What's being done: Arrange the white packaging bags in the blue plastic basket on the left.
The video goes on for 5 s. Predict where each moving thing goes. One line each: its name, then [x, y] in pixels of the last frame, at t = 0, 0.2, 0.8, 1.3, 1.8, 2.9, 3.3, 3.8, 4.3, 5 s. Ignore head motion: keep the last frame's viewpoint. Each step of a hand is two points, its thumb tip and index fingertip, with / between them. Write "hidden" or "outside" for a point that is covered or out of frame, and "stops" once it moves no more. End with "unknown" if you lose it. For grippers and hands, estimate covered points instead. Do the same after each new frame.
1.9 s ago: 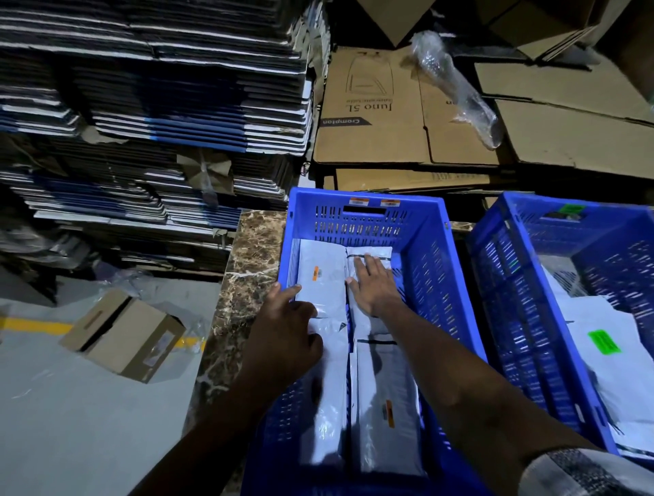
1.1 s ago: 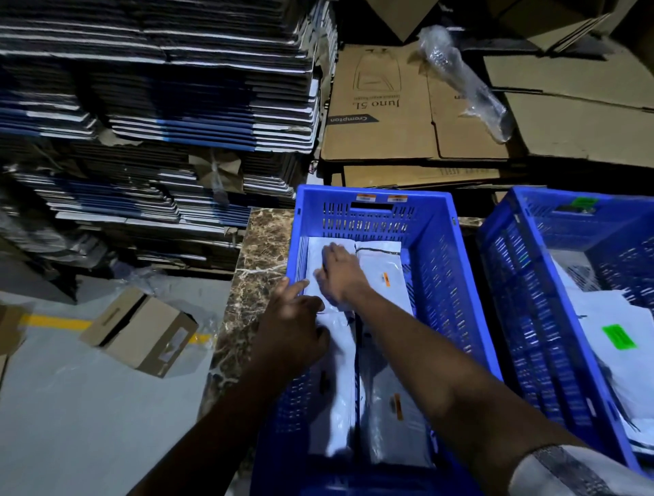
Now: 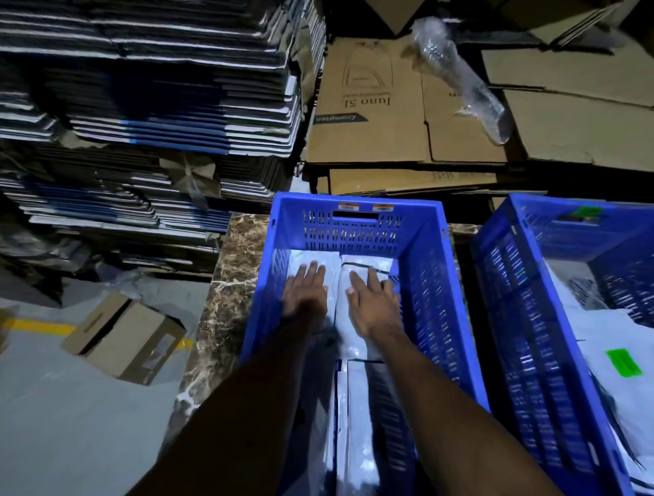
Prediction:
white bag with orange sticker and black strip: [366, 307] [366, 307] [366, 307] [366, 307] [366, 307] [328, 281] [320, 289] [304, 285] [308, 283] hidden
small bunch of white bags with orange sticker: hidden hidden hidden hidden hidden hidden [363, 307] [363, 307] [358, 300] [323, 274]
left hand: [323, 285]/[320, 262] [323, 293]/[318, 267] [319, 275]/[322, 253] [323, 280]/[323, 265] [325, 322]/[324, 292] [298, 336]/[297, 290] [325, 333]/[334, 314] [316, 322]/[318, 306] [324, 311]/[323, 286] [307, 263]/[302, 230]
right hand: [352, 288]/[356, 270] [350, 292]/[356, 268] [344, 281]/[348, 258] [350, 280]/[360, 257] [351, 310]/[361, 287] [327, 275]/[339, 268] [365, 294]/[367, 284] [322, 281]/[322, 257] [358, 307]/[386, 301] [332, 298]/[336, 289]

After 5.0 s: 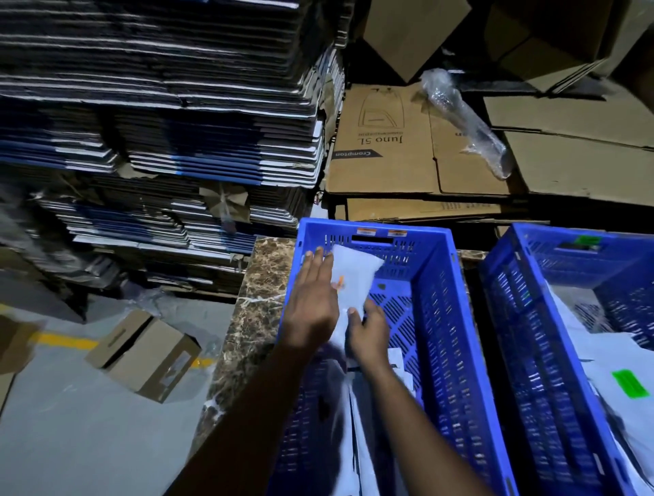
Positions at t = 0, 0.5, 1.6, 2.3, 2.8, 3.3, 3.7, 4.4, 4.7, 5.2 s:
small bunch of white bags with orange sticker: [345, 289] [329, 299] [323, 303] hidden hidden hidden hidden hidden hidden hidden
long white bag with orange sticker: [386, 445] [386, 445] [370, 336] [329, 299] [323, 301] [324, 310] [324, 310] hidden hidden hidden
flat white bag with orange sticker: hidden hidden [388, 449] [388, 449] [388, 449] [387, 442] [391, 410] [329, 295] stops
left hand: [331, 280]/[327, 251] [334, 305]/[336, 273] [297, 294]/[292, 265] [294, 294]/[290, 266] stops
right hand: [351, 313]/[354, 306] [348, 311]/[350, 306] [385, 294]/[396, 282] [321, 310]/[334, 287] [309, 306]/[331, 279] [406, 401]/[406, 400] [398, 370]/[412, 371] [328, 303]/[352, 306] [336, 292]/[355, 294] [408, 307]/[414, 303]

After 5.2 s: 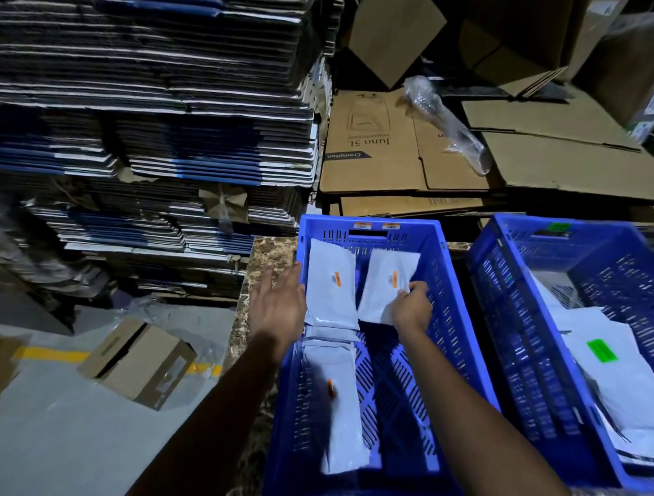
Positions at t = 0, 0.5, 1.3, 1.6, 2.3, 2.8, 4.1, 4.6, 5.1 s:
short white bag with orange sticker: [388, 285] [374, 300] [374, 305] [374, 305] hidden hidden hidden hidden hidden
stack of white bags with orange stickers: [335, 403] [335, 403] [352, 404] [398, 369] [376, 292] [374, 296] [375, 302] stops
left hand: [300, 284]/[296, 263] [300, 284]/[295, 264] [325, 325]/[344, 299] [322, 320]/[339, 303] [342, 296]/[339, 274] [344, 294]/[339, 274] [347, 295]/[340, 268] [347, 287]/[338, 266] [349, 298]/[340, 275]
right hand: [405, 293]/[410, 290] [380, 328]/[393, 328] [339, 410]/[358, 403] [392, 361]/[407, 360] [374, 290]/[390, 276] [384, 286]/[398, 284] [366, 297]/[370, 278] [365, 292]/[371, 273] [372, 311]/[375, 292]

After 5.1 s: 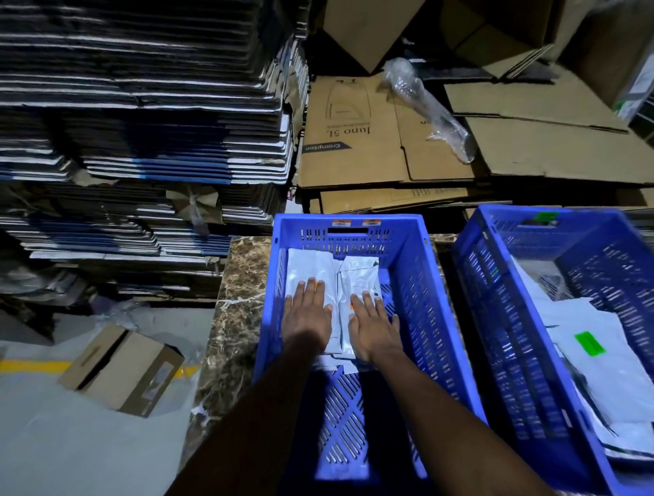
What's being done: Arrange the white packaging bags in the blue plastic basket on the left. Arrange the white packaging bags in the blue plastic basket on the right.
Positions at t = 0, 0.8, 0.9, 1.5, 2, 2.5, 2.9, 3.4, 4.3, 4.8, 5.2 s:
blue plastic basket with orange labels: [362, 348] [352, 355] [347, 351] [331, 337] [331, 337] [331, 337] [331, 337] [331, 337] [331, 337] [328, 335] [324, 338]
stack of white bags with orange stickers: [361, 304] [361, 304] [361, 304] [337, 280] [331, 276] [334, 278] [332, 278] [334, 279] [331, 284] stops
left hand: [329, 301]/[319, 277] [256, 351]/[259, 303] [255, 346]/[258, 299] [277, 306]/[281, 270] [281, 313]/[292, 282] [280, 312]/[292, 281] [281, 311]/[292, 280] [295, 292]/[286, 272] [296, 277]/[287, 249] [239, 321]/[243, 279] [243, 321]/[237, 282]
right hand: [354, 313]/[357, 293] [449, 360]/[454, 306] [443, 355]/[445, 302] [323, 345]/[329, 301] [349, 293]/[334, 260] [341, 316]/[335, 307] [343, 333]/[335, 316] [317, 299]/[323, 272] [350, 261]/[348, 239] [406, 334]/[417, 295] [396, 330]/[414, 296]

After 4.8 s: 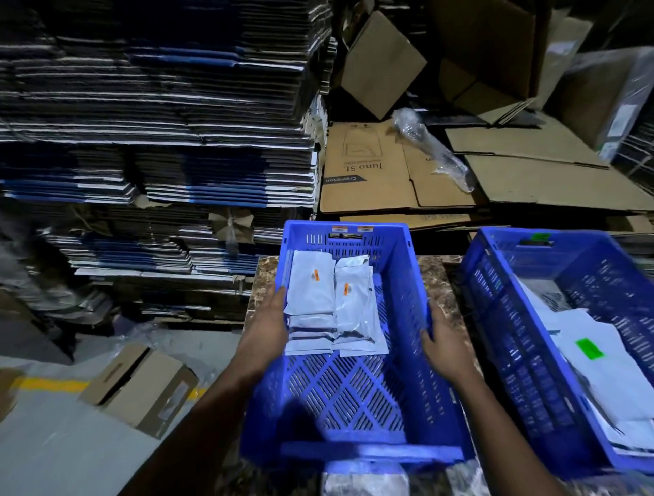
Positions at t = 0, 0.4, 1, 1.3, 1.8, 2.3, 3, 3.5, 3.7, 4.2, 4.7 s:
blue plastic basket with orange labels: [350, 340] [347, 342] [320, 329] stops
blue plastic basket with green label: [574, 343] [574, 343] [574, 343] [575, 356] [569, 359] [557, 366] [611, 367] outside stops
bunch of long white bags with green sticker: [598, 363] [598, 363] [598, 363] [598, 363] [573, 376] [534, 376] [514, 382] [539, 362] [544, 355] [516, 384] [532, 377]
left hand: [277, 319]/[280, 284] [281, 319]/[275, 286] [480, 327]/[481, 294] [566, 337]/[531, 301] [515, 337]/[506, 300] [476, 342]/[470, 311] [477, 340]/[475, 310] [483, 340]/[483, 322] [487, 334]/[484, 317] stops
right hand: [423, 332]/[431, 299] [414, 327]/[428, 298] [585, 341]/[574, 333] [626, 361]/[618, 348] [569, 379]/[571, 348] [534, 378]/[562, 345] [518, 394]/[523, 390] [567, 363]/[578, 351] [576, 354]/[586, 334] [521, 386]/[516, 389] [532, 384]/[529, 383]

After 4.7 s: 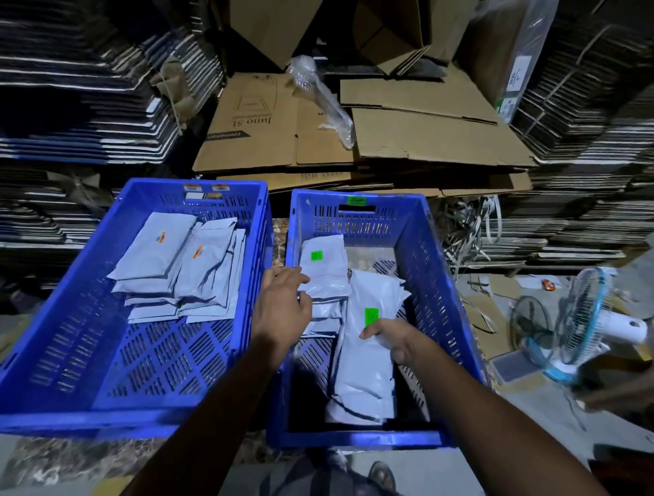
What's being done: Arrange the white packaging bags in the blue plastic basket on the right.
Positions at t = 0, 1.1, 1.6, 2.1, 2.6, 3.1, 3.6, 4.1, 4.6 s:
bunch of long white bags with green sticker: [368, 332] [369, 267] stops
glossy white bag with green sticker: [324, 266] [324, 258] [345, 283] [338, 342] [326, 362] [325, 364] [324, 358] stops
left hand: [300, 293]/[306, 279] [285, 289]/[304, 269] [297, 277]/[304, 260] [294, 276]/[300, 257] [293, 276]/[301, 258] [292, 277]/[302, 261] stops
right hand: [359, 339]/[365, 338] [349, 262]/[349, 278] [362, 310]/[369, 305] [348, 345]/[359, 351] [342, 346]/[352, 345] [319, 391]/[314, 344] [313, 375]/[311, 325] [313, 364]/[307, 316] [317, 373]/[312, 326]

